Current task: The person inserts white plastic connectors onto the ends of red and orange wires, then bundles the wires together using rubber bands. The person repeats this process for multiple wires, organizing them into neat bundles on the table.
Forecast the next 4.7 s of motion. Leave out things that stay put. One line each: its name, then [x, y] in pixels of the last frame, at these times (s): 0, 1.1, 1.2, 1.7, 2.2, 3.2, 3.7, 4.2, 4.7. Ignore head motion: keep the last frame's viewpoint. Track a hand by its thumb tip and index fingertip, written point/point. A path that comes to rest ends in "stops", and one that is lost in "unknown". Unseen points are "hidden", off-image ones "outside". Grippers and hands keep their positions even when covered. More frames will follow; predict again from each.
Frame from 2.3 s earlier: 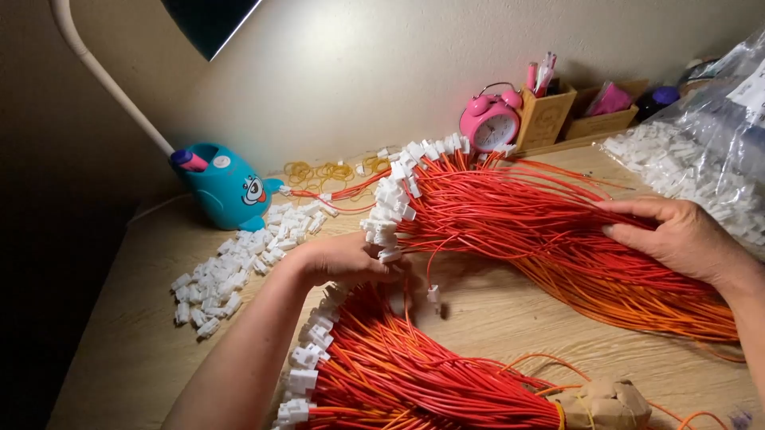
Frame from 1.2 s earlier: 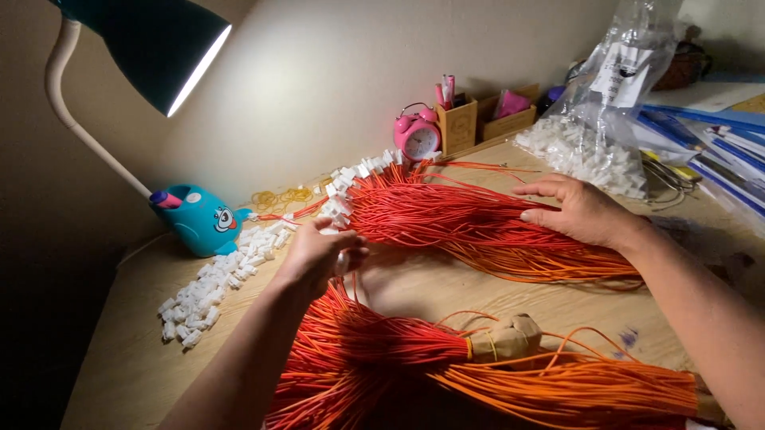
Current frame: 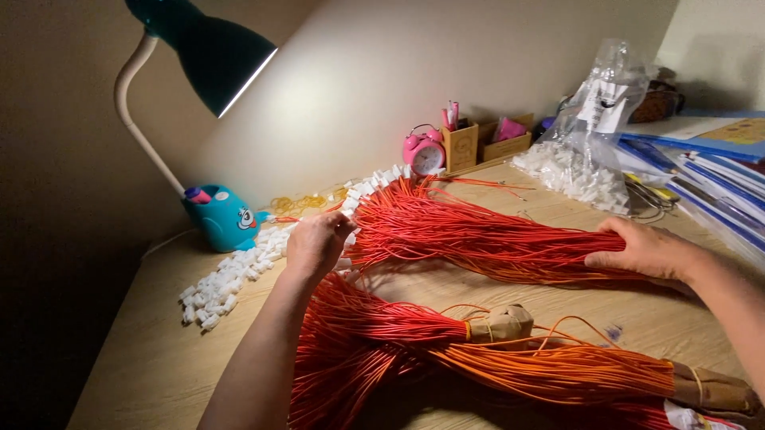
bundle of red wires with white connectors: [472, 235] [468, 223] [468, 223] [472, 213] [470, 205] [428, 217] stops
red wire with white connector: hidden hidden hidden hidden hidden [420, 183] [432, 184] [468, 163] [414, 182]
single red wire: hidden hidden hidden hidden hidden [361, 219] [354, 212] [356, 191] [348, 206]
left hand: [354, 223]/[352, 225] [357, 230]/[352, 237] [354, 229]/[350, 237] [357, 235]/[352, 228] [358, 227]/[356, 223] [354, 219]/[352, 218] [349, 207]/[347, 206] [346, 186]/[345, 180] [338, 208]/[335, 197]
right hand: [586, 259]/[595, 236] [435, 268]/[430, 230] [418, 281]/[405, 231] [418, 224]/[408, 203] [424, 233]/[409, 203] [410, 169]/[410, 170] [425, 168]/[427, 170] [468, 146]/[469, 149] [414, 181]/[416, 178]

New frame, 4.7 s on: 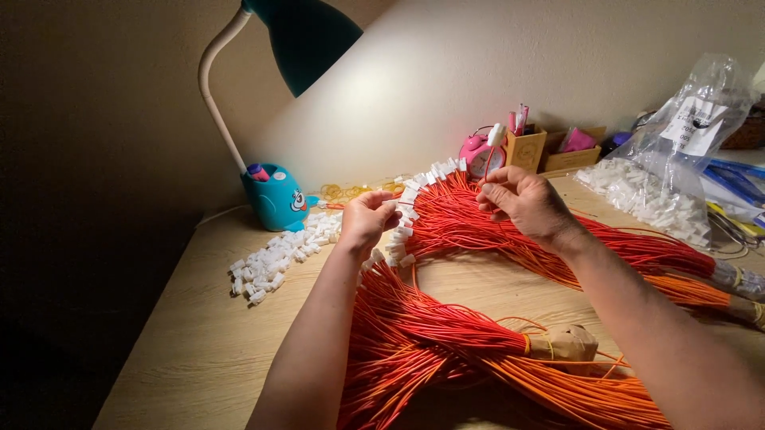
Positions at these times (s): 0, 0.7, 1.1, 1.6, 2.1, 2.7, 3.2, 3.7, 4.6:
bundle of red wires with white connectors: [514, 231] [514, 231] [514, 231] [514, 231] [514, 231] [514, 231] [574, 227] [569, 228] [549, 234]
red wire with white connector: [483, 186] [451, 217] [451, 235] [452, 236] [452, 236] hidden hidden hidden hidden
single red wire: [404, 203] [407, 210] [393, 218] hidden hidden hidden [431, 214] [413, 219] [405, 217]
left hand: [394, 204]/[391, 193] [395, 211]/[393, 198] [386, 224]/[388, 207] [412, 273]/[401, 271] [403, 267]/[397, 266] [427, 229]/[427, 232] [433, 210]/[423, 205] [407, 216]/[398, 209] [396, 213]/[388, 205]
right hand: [484, 186]/[486, 183] [452, 218]/[449, 214] [453, 236]/[450, 237] [454, 240]/[455, 241] [456, 243]/[454, 243] [484, 246]/[486, 238] [648, 271]/[677, 235] [649, 265]/[675, 242] [672, 284]/[691, 246]

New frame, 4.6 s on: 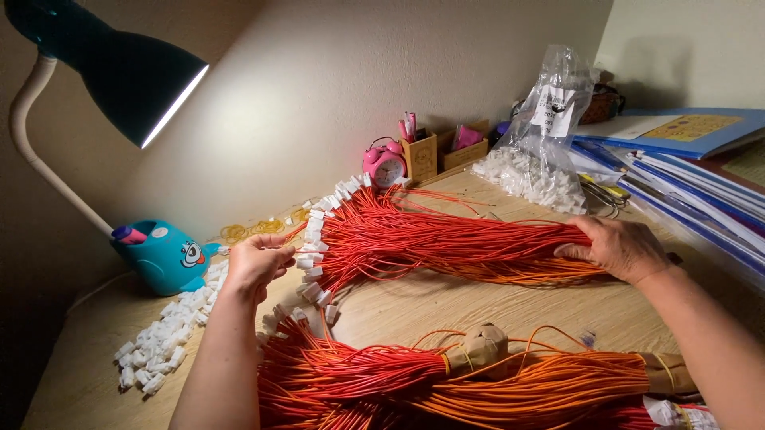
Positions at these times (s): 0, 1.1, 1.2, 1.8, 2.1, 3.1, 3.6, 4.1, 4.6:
bundle of red wires with white connectors: [440, 244] [448, 244] [444, 245] [447, 243] [448, 242] [449, 242] [448, 242] [457, 239] [462, 237]
single red wire: [306, 251] hidden hidden [315, 256] hidden hidden [316, 279] [310, 263] [307, 278]
left hand: [294, 250]/[286, 242] [329, 262]/[321, 273] [328, 255]/[329, 268] [305, 255]/[304, 248] [331, 276]/[318, 277] [315, 259]/[320, 263] [303, 284]/[302, 280] [294, 266]/[299, 260] [291, 285]/[296, 281]
right hand: [560, 257]/[568, 220] [560, 258]/[566, 223] [558, 260]/[567, 223] [559, 249]/[573, 220] [561, 249]/[570, 220] [560, 253]/[571, 223] [560, 246]/[567, 222] [575, 241]/[580, 227] [574, 239]/[580, 224]

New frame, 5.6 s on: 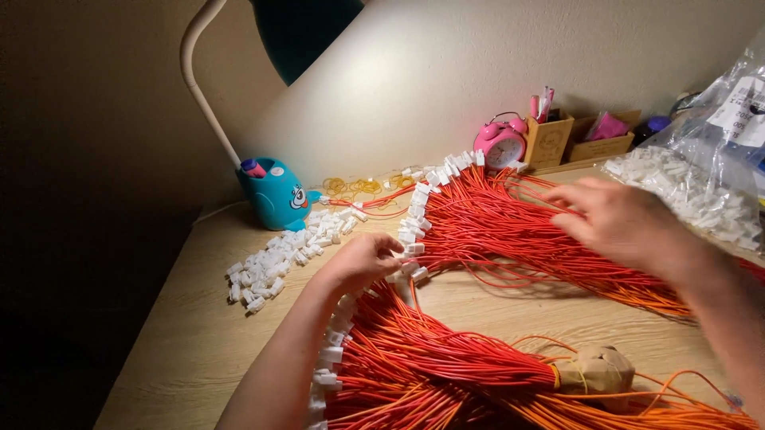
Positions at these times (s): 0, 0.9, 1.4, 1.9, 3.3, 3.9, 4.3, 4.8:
single red wire: [415, 260] [430, 253] [437, 267] [435, 269] [428, 228] [424, 230] [425, 227] [429, 219]
left hand: [405, 263]/[405, 254] [402, 263]/[400, 256] [401, 271]/[401, 270] [401, 276]/[403, 275] [407, 230]/[407, 223] [405, 234]/[406, 226] [404, 234]/[403, 222] [411, 222]/[414, 207]
right hand: [555, 219]/[548, 200] [451, 205]/[453, 211] [439, 219]/[440, 217] [428, 249]/[434, 239] [451, 196]/[444, 189] [438, 216]/[442, 214] [442, 204]/[444, 212] [433, 219]/[438, 228]

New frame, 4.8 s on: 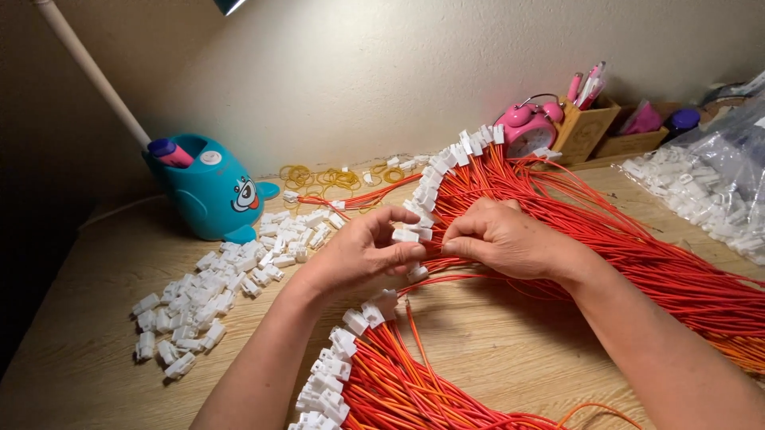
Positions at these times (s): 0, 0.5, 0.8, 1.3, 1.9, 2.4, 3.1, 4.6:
bundle of red wires with white connectors: [598, 245] [598, 245] [577, 255] [577, 254] [580, 262] [589, 263] [587, 254] [610, 236]
single red wire: [442, 246] [436, 254] [431, 255] [435, 257] [425, 248] [437, 255] [430, 249] [396, 284]
white plastic connector: [405, 235] [393, 247] [388, 247] [392, 248] hidden hidden hidden hidden
left hand: [421, 254]/[419, 226] [406, 255]/[410, 259] [407, 256]/[408, 259] [407, 257]/[410, 260] [394, 247]/[398, 249] [416, 265]/[412, 254] [403, 249]/[397, 251] [180, 269]/[186, 266]
right hand: [446, 245]/[451, 257] [611, 335]/[619, 225] [671, 334]/[696, 250] [693, 329]/[701, 254] outside outside outside [570, 299]/[524, 298]

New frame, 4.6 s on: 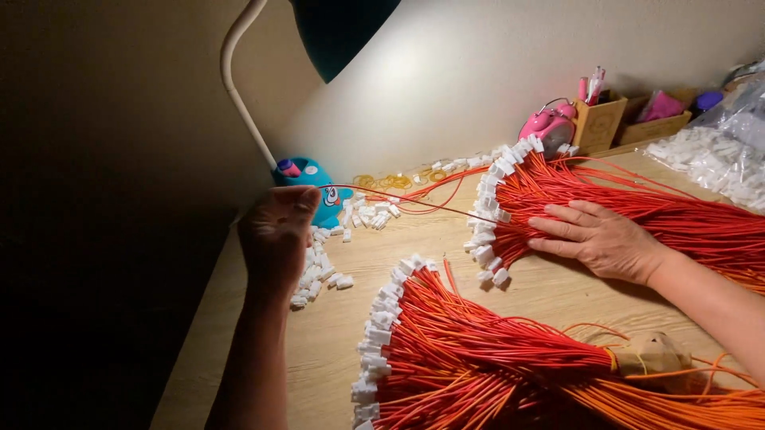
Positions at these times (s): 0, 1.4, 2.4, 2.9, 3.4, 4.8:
single red wire: [418, 203] [454, 271] [439, 245] [438, 250] [444, 263] [444, 267]
single orange wire: [451, 278] [451, 278] [457, 243] [458, 246] [449, 266] [442, 252]
left hand: [316, 191]/[317, 192] [409, 277]/[410, 260] [411, 228]/[413, 216] [394, 223]/[399, 221] [421, 232]/[427, 235] [410, 230]/[419, 230]
right hand: [572, 244]/[530, 242] outside [446, 243]/[446, 241] [453, 241]/[451, 241] [436, 253]/[428, 252] [433, 250]/[431, 252]

